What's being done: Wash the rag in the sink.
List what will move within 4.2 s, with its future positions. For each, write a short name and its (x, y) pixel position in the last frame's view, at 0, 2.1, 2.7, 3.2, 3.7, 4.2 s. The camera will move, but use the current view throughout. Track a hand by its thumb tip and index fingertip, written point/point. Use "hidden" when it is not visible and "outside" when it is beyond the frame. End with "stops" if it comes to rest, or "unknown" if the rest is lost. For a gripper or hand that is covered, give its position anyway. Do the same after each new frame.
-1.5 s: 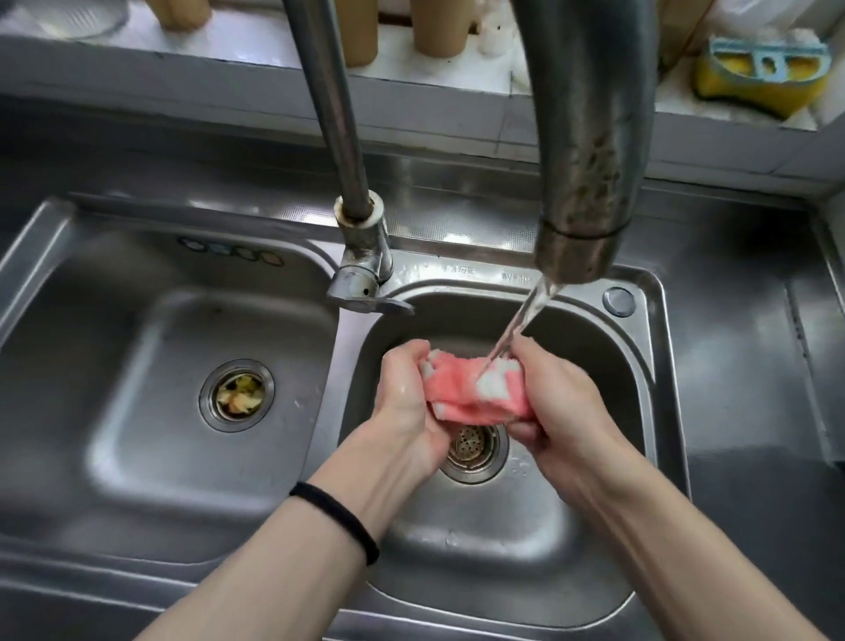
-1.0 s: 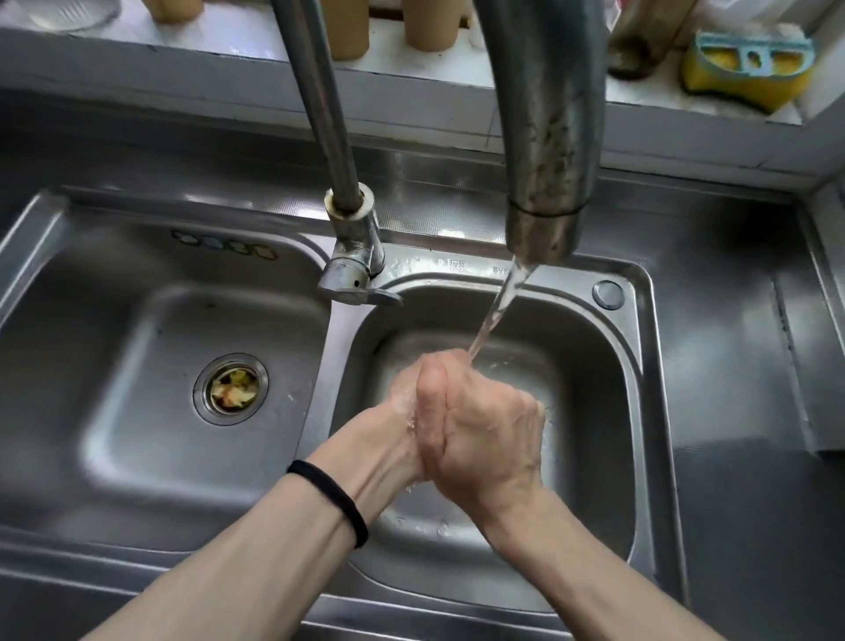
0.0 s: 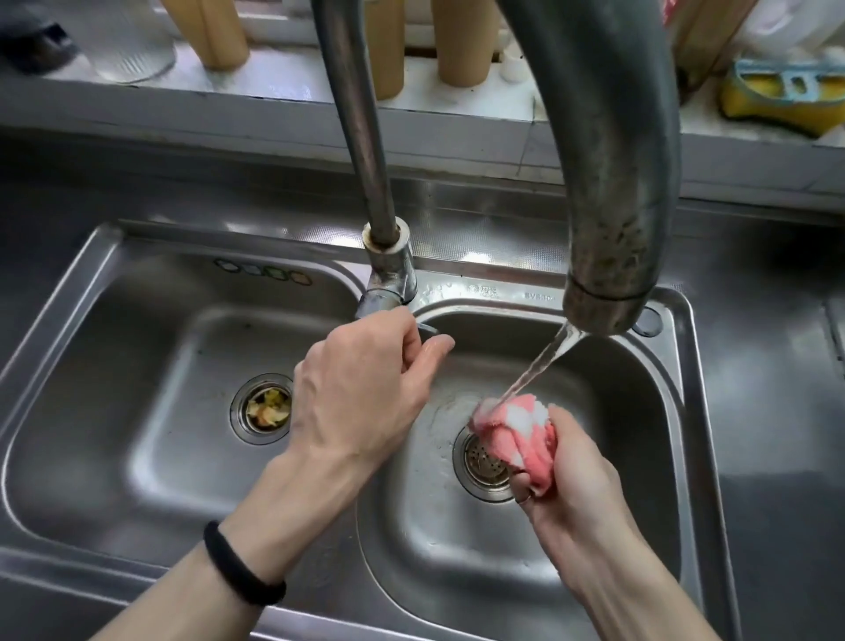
pink and white rag: (516, 437) (488, 486) (519, 475) (514, 459) (496, 510) hidden
left hand: (449, 331)/(398, 362) (486, 416)/(498, 447) (495, 508)/(556, 494) (509, 410)/(552, 442) (521, 556)/(545, 549) (483, 496)/(490, 485)
right hand: (533, 412)/(508, 414) (526, 396)/(512, 441) (544, 388)/(542, 403) (511, 449)/(528, 428) (523, 540)/(510, 440) (490, 527)/(525, 545)

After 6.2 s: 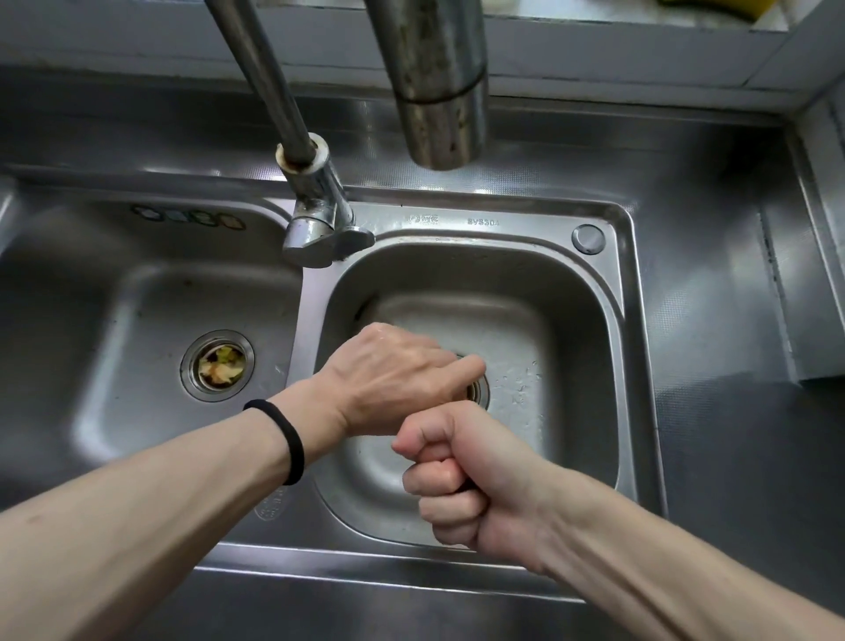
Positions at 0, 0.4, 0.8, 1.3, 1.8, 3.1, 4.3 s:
pink and white rag: hidden hidden hidden (435, 352) (446, 366) hidden hidden
right hand: (393, 454)/(458, 450) (390, 450)/(447, 449) (390, 446)/(444, 447) (493, 409)/(495, 392) (471, 369)/(481, 380) unknown

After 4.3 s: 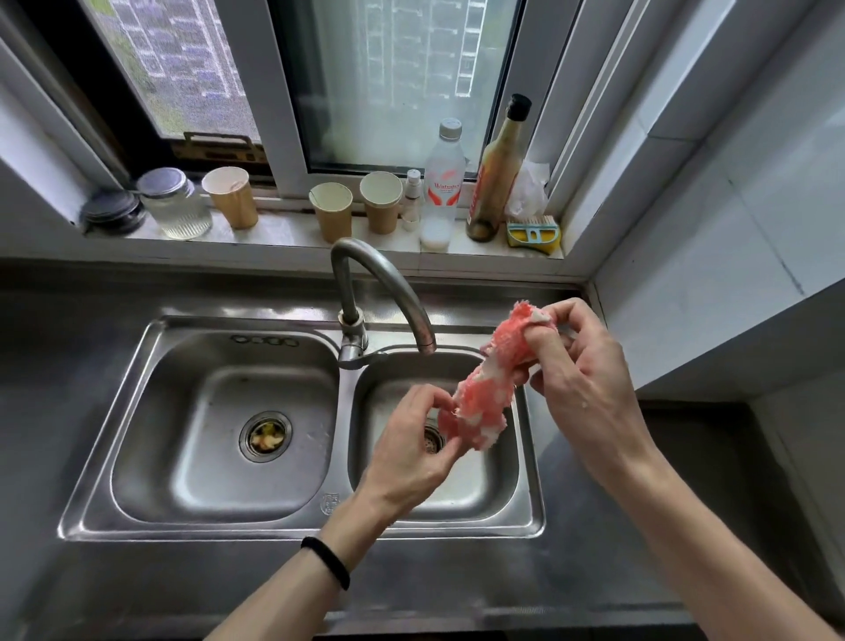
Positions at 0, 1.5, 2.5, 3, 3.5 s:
pink and white rag: (492, 379) (472, 384) (422, 398) (447, 421) (382, 399)
left hand: (471, 434)/(455, 413) (443, 378)/(445, 371) (413, 370)/(402, 375) (437, 371)/(429, 376) (365, 345)/(365, 351)
right hand: (528, 318)/(527, 335) (522, 359)/(534, 365) (474, 378)/(479, 378) (486, 342)/(485, 333) (418, 441)/(429, 438)

